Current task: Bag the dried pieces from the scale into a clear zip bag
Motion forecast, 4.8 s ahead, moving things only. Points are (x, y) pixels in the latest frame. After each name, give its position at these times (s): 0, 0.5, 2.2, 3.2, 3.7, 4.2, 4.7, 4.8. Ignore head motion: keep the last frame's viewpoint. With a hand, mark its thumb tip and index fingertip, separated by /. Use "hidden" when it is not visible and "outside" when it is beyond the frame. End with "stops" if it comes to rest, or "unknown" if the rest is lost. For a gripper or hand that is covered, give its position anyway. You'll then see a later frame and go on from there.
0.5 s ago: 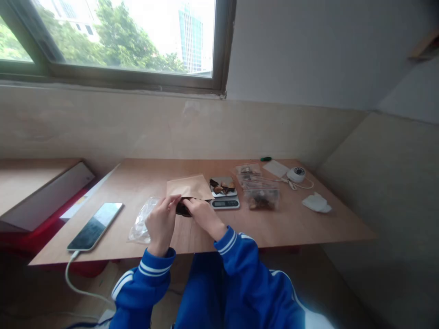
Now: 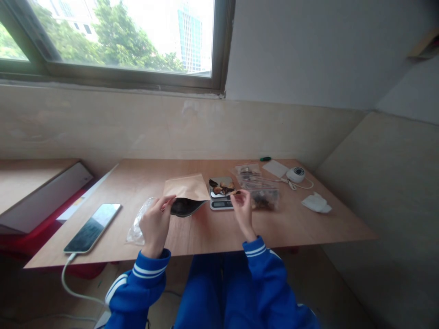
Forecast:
left hand: (173, 201)/(174, 198) (175, 201)/(177, 199) (182, 208)/(183, 204) (181, 208)/(183, 204) (182, 208)/(183, 204) (187, 209)/(188, 205) (183, 210)/(184, 205) (181, 210)/(182, 204)
right hand: (232, 197)/(238, 192) (230, 187)/(233, 190) unknown

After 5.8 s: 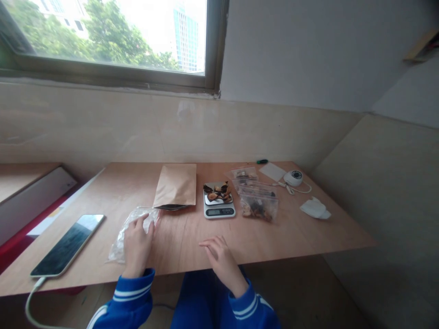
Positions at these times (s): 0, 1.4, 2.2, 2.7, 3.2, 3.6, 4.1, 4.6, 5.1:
clear zip bag with red seal: (132, 228) (184, 231) (204, 234) (210, 227) (206, 231) (205, 233) (205, 229) (204, 233) (200, 234)
bunch of dried brown pieces: (218, 193) (218, 193) (218, 193) (218, 193) (214, 191) (220, 193) (219, 192) (206, 238) (202, 237)
left hand: (154, 220)/(151, 214) (181, 233)/(179, 233) (197, 230)/(194, 229) (204, 224)/(200, 219) (199, 227)/(193, 230) (198, 229)/(192, 231) (199, 223)/(194, 220) (196, 228)/(191, 231) (192, 229)/(186, 233)
right hand: (207, 248)/(198, 247) (227, 210)/(226, 198) (228, 198)/(226, 195) (213, 209)/(208, 197) (209, 198)/(211, 187) (222, 198)/(216, 194) (216, 197)/(214, 192) (212, 201)/(205, 195) (212, 195)/(210, 191)

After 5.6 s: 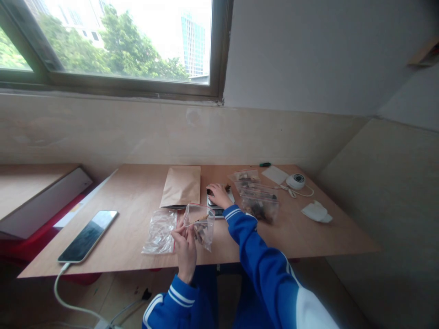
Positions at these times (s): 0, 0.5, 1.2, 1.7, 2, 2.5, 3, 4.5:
clear zip bag with red seal: (200, 229) (200, 229) (197, 230) (199, 230) (198, 231) (211, 233) (214, 246) (216, 245)
bunch of dried brown pieces: (202, 234) (202, 234) (200, 235) (201, 236) (199, 235) (214, 234) (215, 248) (213, 242)
left hand: (191, 225)/(185, 229) (191, 224)/(185, 229) (189, 226)/(183, 230) (190, 227)/(184, 230) (189, 228)/(183, 232) (194, 231)/(189, 222) (192, 236)/(197, 236) (191, 237)/(191, 233)
right hand: (211, 194)/(207, 188) (216, 195)/(215, 195) (227, 189)/(225, 182) (213, 198)/(211, 191) (214, 216)/(214, 205) (228, 225)/(223, 218) (232, 227)/(226, 227) (246, 227)/(241, 227)

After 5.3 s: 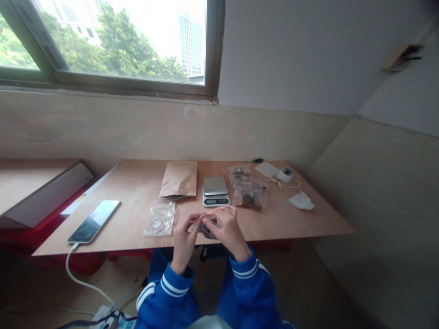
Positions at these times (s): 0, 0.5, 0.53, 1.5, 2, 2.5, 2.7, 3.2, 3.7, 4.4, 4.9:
left hand: (202, 219)/(204, 217) (203, 214)/(204, 216) (203, 213)/(204, 215) (199, 214)/(202, 212) (199, 214)/(200, 213) (199, 214)/(200, 213) (196, 213)/(197, 211) (199, 216)/(203, 206) (194, 215)/(196, 211) (197, 215)/(198, 213) (201, 215)/(202, 215)
right hand: (204, 219)/(205, 217) (206, 211)/(204, 212) (206, 211)/(204, 211) (205, 209)/(204, 214) (202, 212)/(201, 213) (204, 210)/(203, 215) (200, 214)/(200, 211) (206, 209)/(204, 214) (201, 213)/(200, 213) (203, 214)/(203, 210) (206, 212)/(206, 215)

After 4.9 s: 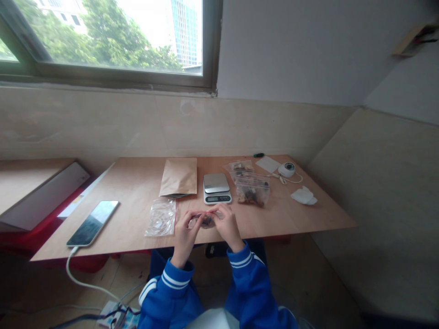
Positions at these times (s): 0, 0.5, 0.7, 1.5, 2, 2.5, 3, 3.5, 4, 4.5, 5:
clear zip bag with red seal: (205, 220) (202, 221) (202, 221) (203, 221) (204, 222) (203, 222) (201, 222) (204, 222) (202, 227) (207, 226) (256, 207)
bunch of dried brown pieces: (206, 222) (203, 223) (203, 222) (203, 221) (205, 224) (204, 224) (201, 224) (204, 223) (201, 230) (207, 228) (255, 210)
left hand: (203, 216)/(203, 215) (200, 216)/(200, 214) (197, 216)/(198, 214) (199, 216)/(199, 215) (202, 217)/(203, 217) (202, 218)/(203, 217) (198, 216)/(199, 214) (192, 212)/(199, 213) (184, 209)/(188, 215) (186, 210)/(195, 215) (200, 217)/(205, 220)
right hand: (208, 212)/(208, 215) (205, 213)/(204, 212) (206, 214)/(203, 217) (211, 214)/(209, 218) (210, 214)/(208, 218) (208, 214)/(208, 218) (207, 217)/(206, 213) (216, 213)/(210, 216) (211, 218)/(209, 222) (225, 215)/(219, 218) (265, 197)/(269, 194)

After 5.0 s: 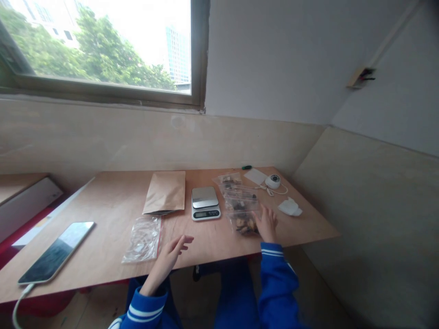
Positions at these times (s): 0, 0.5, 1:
clear zip bag with red seal: (246, 222) (240, 211) (241, 211)
bunch of dried brown pieces: (245, 225) (239, 214) (241, 212)
left hand: (187, 236)/(193, 239) (169, 231)/(170, 226) (159, 215)/(161, 204)
right hand: (254, 211)/(258, 208) (238, 211)/(247, 204) (218, 230)/(214, 222)

